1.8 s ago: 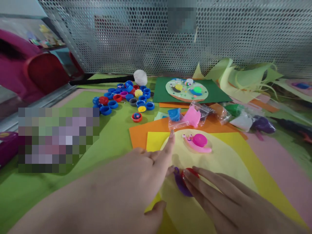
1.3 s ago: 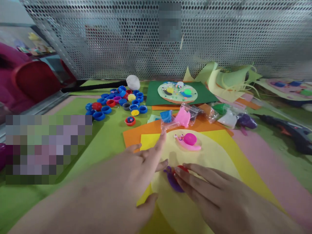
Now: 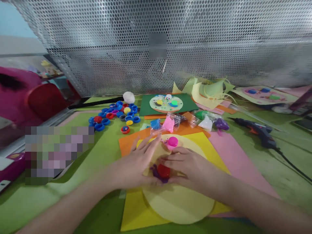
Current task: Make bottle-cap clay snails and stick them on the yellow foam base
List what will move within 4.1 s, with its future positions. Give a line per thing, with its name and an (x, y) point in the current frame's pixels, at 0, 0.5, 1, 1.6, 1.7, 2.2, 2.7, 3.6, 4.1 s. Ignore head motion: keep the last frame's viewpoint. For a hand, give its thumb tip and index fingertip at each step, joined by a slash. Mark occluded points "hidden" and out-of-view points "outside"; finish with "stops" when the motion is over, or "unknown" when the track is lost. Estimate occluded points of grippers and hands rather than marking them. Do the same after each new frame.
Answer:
right hand: (167, 181)/(161, 169) (169, 184)/(161, 170) (174, 186)/(162, 162) (173, 189)/(156, 185) (172, 193)/(156, 188) (169, 194)/(155, 190) (167, 195)/(155, 188) (173, 187)/(155, 187) (169, 192)/(155, 183)

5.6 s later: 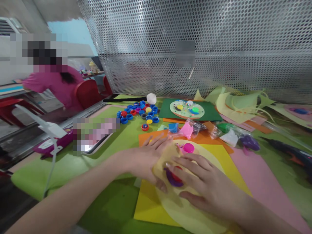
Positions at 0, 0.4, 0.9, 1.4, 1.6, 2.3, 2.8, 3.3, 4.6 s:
left hand: (166, 191)/(174, 140) (171, 192)/(181, 139) (177, 192)/(188, 148) (176, 187)/(190, 153) (179, 191)/(193, 153) (177, 190)/(191, 145) (178, 193)/(188, 141) (183, 185)/(184, 132) (185, 179)/(179, 132)
right hand: (181, 189)/(169, 169) (177, 188)/(171, 162) (178, 184)/(171, 167) (177, 184)/(172, 167) (176, 181)/(171, 167) (181, 183)/(174, 164) (188, 171)/(180, 159) (193, 165)/(190, 155) (185, 174)/(181, 159)

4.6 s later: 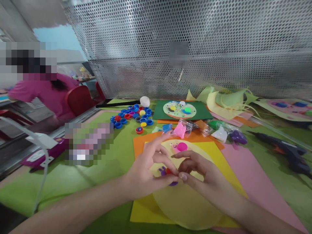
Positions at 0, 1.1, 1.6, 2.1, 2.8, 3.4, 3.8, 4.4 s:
left hand: (178, 178)/(169, 133) (152, 181)/(166, 188) unknown
right hand: (178, 173)/(174, 159) (167, 188)/(163, 160) (168, 182)/(161, 166) (168, 179)/(159, 165) (169, 186)/(164, 167) (177, 184)/(166, 172) (176, 183)/(167, 173) (177, 182)/(167, 167)

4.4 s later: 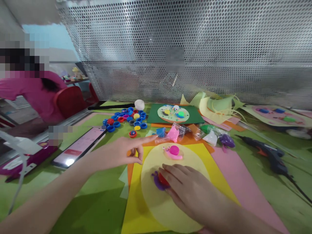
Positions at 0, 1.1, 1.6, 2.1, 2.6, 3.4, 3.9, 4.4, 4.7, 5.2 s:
yellow foam base with pale oval: (175, 183) (175, 183) (175, 183) (175, 183) (175, 183) (175, 183) (175, 183) (175, 183) (174, 177) (173, 178)
right hand: (169, 187)/(160, 172) (162, 189)/(161, 162) (174, 171)/(176, 180) (171, 173)/(173, 177) (165, 191)/(157, 179) (164, 203)/(153, 176) (165, 209)/(155, 184) (166, 211)/(152, 182) (193, 145)/(189, 142) (183, 139)/(179, 128)

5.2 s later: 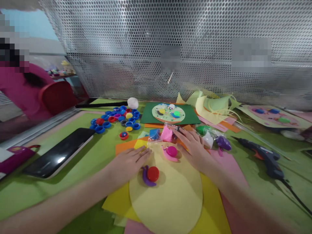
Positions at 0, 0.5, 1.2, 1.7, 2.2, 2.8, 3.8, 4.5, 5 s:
bag of pink clay: (167, 133) (166, 134) (177, 130) (151, 175) (167, 170) (175, 154) (167, 175) (172, 172) (176, 179)
left hand: (136, 160)/(151, 155) (136, 160)/(150, 153) (137, 158)/(151, 150) (140, 161)/(146, 165) (154, 162)/(151, 172) (172, 167)/(164, 175) (158, 172)/(155, 189) (151, 161)/(149, 150) (159, 174)/(148, 129)
right hand: (178, 142)/(173, 130) (173, 143)/(168, 139) (185, 137)/(179, 131) (178, 188)/(156, 180) (163, 162)/(169, 166) (177, 158)/(174, 174) (175, 170)/(180, 185) (171, 171)/(169, 161) (174, 176)/(170, 166)

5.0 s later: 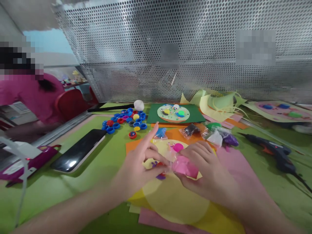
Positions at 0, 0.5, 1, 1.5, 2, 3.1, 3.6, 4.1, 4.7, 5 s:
bag of pink clay: (184, 166) (186, 163) (190, 152) (193, 140) (194, 140) (191, 138) stops
tiny piece of pink clay: hidden hidden hidden hidden hidden (170, 165) (163, 154) (166, 159) (166, 164) (167, 166)
left hand: (169, 165)/(156, 125) (169, 160)/(152, 126) (168, 159)/(153, 129) (167, 160)/(158, 131) (169, 164)/(162, 138) (168, 168)/(170, 143) (163, 152)/(155, 127) (167, 157)/(156, 128) (168, 161)/(154, 128) (167, 161)/(152, 125)
right hand: (182, 166)/(178, 157) (178, 166)/(181, 156) (184, 154)/(190, 145) (187, 143)/(195, 134) (190, 140)/(197, 133) (187, 145)/(187, 139) (183, 160)/(180, 152) (183, 164)/(179, 155) stops

